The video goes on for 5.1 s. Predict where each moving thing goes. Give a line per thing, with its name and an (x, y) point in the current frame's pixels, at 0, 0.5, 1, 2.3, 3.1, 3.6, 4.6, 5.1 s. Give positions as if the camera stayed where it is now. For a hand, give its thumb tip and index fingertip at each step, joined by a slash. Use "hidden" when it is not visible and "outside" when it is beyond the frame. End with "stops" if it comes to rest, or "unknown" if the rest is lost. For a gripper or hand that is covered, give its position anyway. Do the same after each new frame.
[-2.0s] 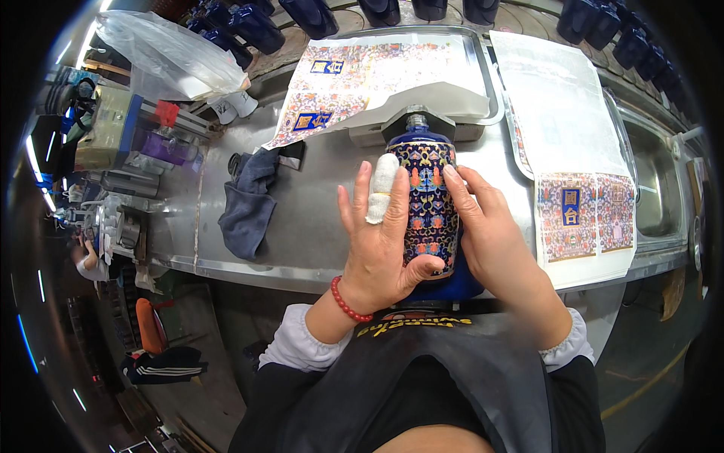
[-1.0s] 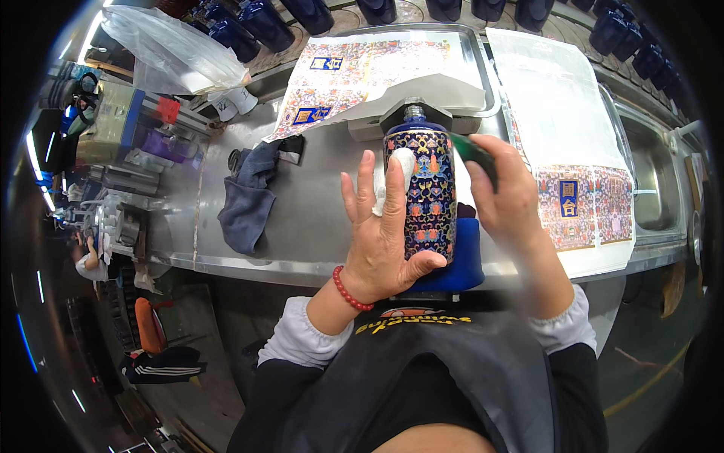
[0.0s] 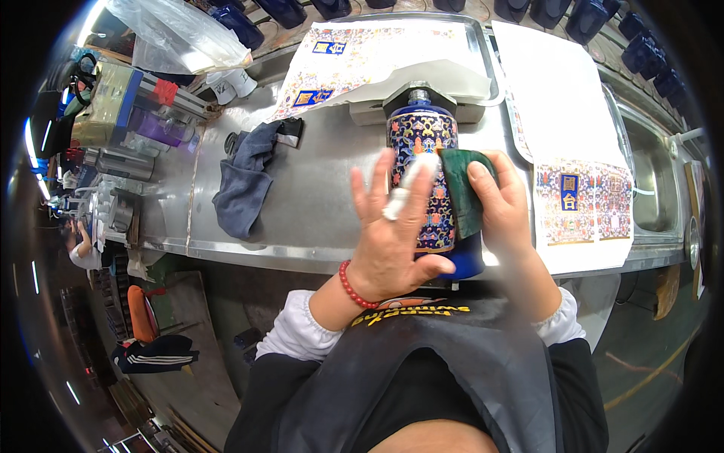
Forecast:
green plastic scraper: (466, 188) (466, 189) (468, 187) (464, 140) (472, 137) (487, 144) (473, 137) (473, 144)
left hand: (455, 274)/(417, 165) (449, 262)/(413, 173) (450, 261)/(415, 174) (413, 180)/(403, 144) (430, 179)/(421, 164) (435, 178)/(430, 171) (428, 175)/(420, 168) (432, 195)/(427, 179)
right hand: (476, 169)/(469, 165) (456, 214)/(439, 171) (457, 212)/(439, 169) (465, 149)/(443, 126) (477, 144)/(462, 117) (484, 146)/(474, 119) (472, 142)/(458, 115) (471, 153)/(462, 124)

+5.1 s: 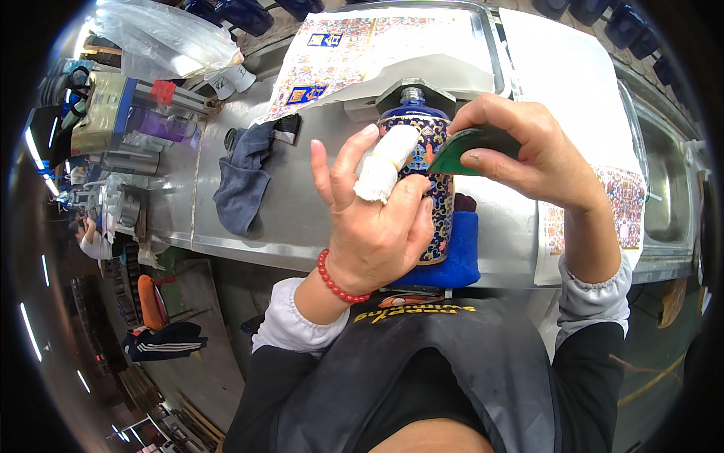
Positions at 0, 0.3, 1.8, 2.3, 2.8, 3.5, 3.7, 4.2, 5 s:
green plastic scraper: (468, 152) (466, 161) (480, 161) (482, 173) (479, 175) (475, 173) (479, 164) (456, 138) (459, 145)
left hand: (424, 204)/(418, 187) (412, 211)/(415, 188) (405, 206)/(410, 187) (400, 205)/(401, 185) (399, 203)/(401, 187) (425, 243)/(430, 232) (397, 203)/(389, 176) (403, 200)/(392, 166) (407, 199)/(400, 169)
right hand: (466, 161)/(457, 128) (469, 175)/(458, 151) (474, 168)/(471, 142) (470, 167)/(470, 145) (468, 166)/(467, 146) (467, 163)/(466, 143) (471, 160)/(468, 137) (452, 147)/(433, 122) (451, 160)/(436, 134)

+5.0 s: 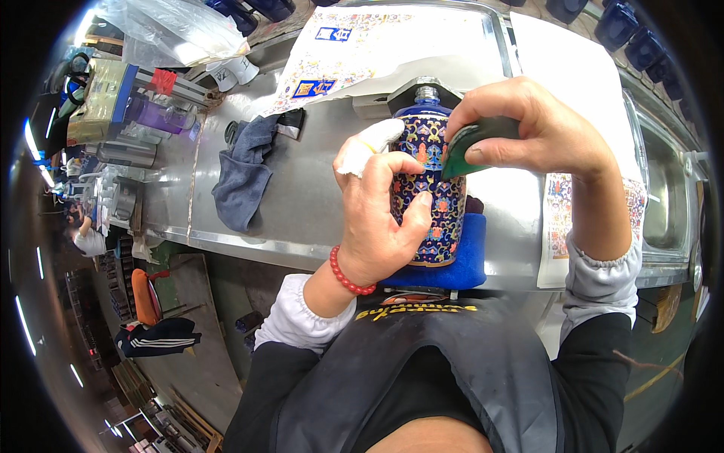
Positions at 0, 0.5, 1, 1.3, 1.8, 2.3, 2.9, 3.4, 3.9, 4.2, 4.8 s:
green plastic scraper: (475, 147) (482, 152) (476, 147) (475, 152) (486, 158) (487, 159) (486, 159) (480, 158) (485, 165) (485, 161) (496, 172)
left hand: (418, 199)/(413, 169) (397, 195)/(426, 188) (415, 181)/(411, 159) (415, 183)/(414, 159) (407, 192)/(434, 190) (401, 186)/(428, 191) (408, 195)/(427, 198) (406, 197)/(425, 200) (408, 198)/(421, 198) (408, 199)/(419, 198) (410, 189)/(431, 180)
right hand: (467, 162)/(452, 135) (477, 166)/(460, 140) (474, 157)/(459, 128) (468, 162)/(455, 136) (478, 169)/(466, 141) (478, 169)/(465, 143) (479, 168)/(467, 142) (471, 163)/(461, 140) (475, 178)/(465, 152) (479, 172)/(470, 147) (492, 179)/(484, 158)

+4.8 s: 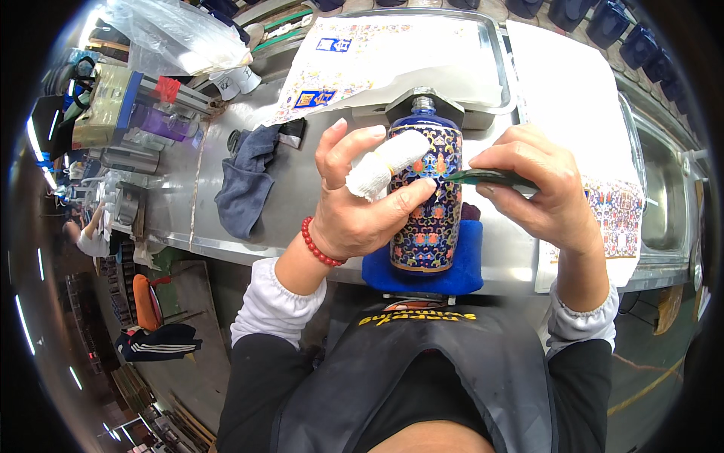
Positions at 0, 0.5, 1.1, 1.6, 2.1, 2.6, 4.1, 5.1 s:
green plastic scraper: (490, 179) (490, 191) (493, 184) (489, 186) (480, 182) (484, 168) (476, 162) (491, 173)
left hand: (407, 196)/(427, 188) (394, 191)/(396, 181) (426, 190)/(420, 162) (423, 182)/(417, 153) (426, 194)/(410, 152) (425, 196)/(403, 144) (422, 190)/(404, 139) (418, 189)/(404, 146)
right hand: (486, 186)/(477, 165) (485, 199)/(480, 177) (489, 193)/(483, 167) (482, 194)/(478, 172) (475, 190)/(468, 166) (473, 164)/(467, 142) (471, 176)/(458, 153) (479, 171)/(471, 151)

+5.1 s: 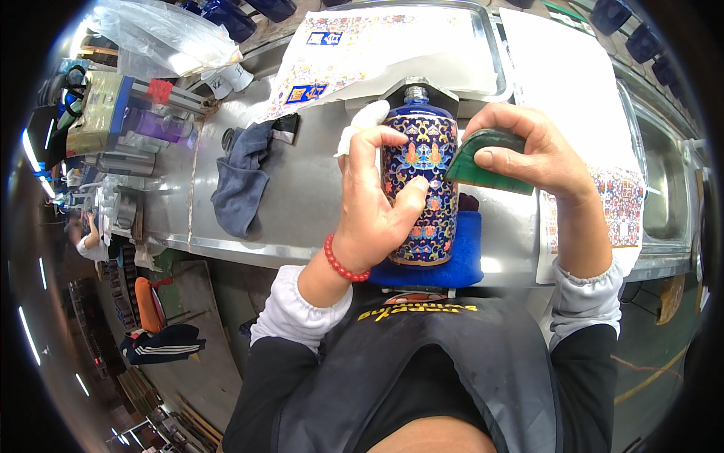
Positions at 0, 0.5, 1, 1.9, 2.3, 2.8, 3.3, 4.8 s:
green plastic scraper: (489, 162) (481, 168) (483, 165) (476, 167) (485, 157) (473, 185) (473, 185) (477, 194)
left hand: (413, 180)/(397, 137) (421, 197)/(418, 173) (423, 199)/(416, 172) (423, 191)/(410, 159) (424, 182)/(403, 144) (406, 178)/(387, 138) (414, 179)/(387, 135) (418, 254)/(412, 182)
right hand: (475, 160)/(467, 140) (470, 161)/(462, 145) (471, 157)/(462, 141) (466, 160)/(460, 144) (497, 163)/(475, 129) (464, 210)/(436, 177) (467, 207)/(435, 174) (472, 212)/(442, 176)

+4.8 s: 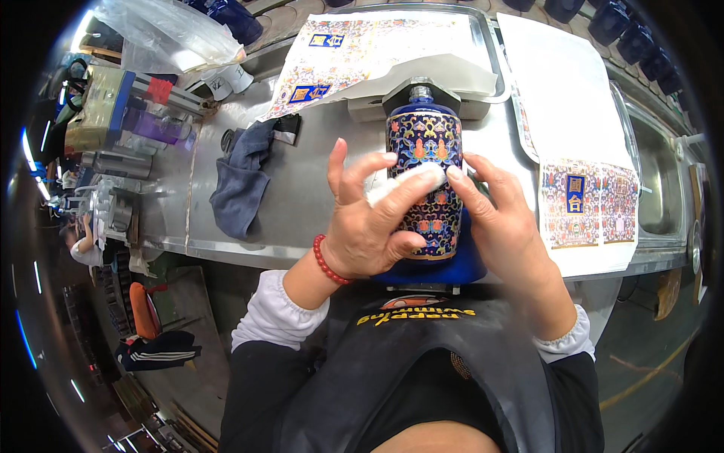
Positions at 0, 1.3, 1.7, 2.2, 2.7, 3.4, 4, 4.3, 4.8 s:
left hand: (426, 248)/(417, 179) (420, 192)/(383, 134) (423, 188)/(385, 132) (420, 184)/(383, 128) (424, 193)/(383, 130) (425, 193)/(386, 126) stops
right hand: (474, 209)/(446, 172) (471, 222)/(439, 193) unknown

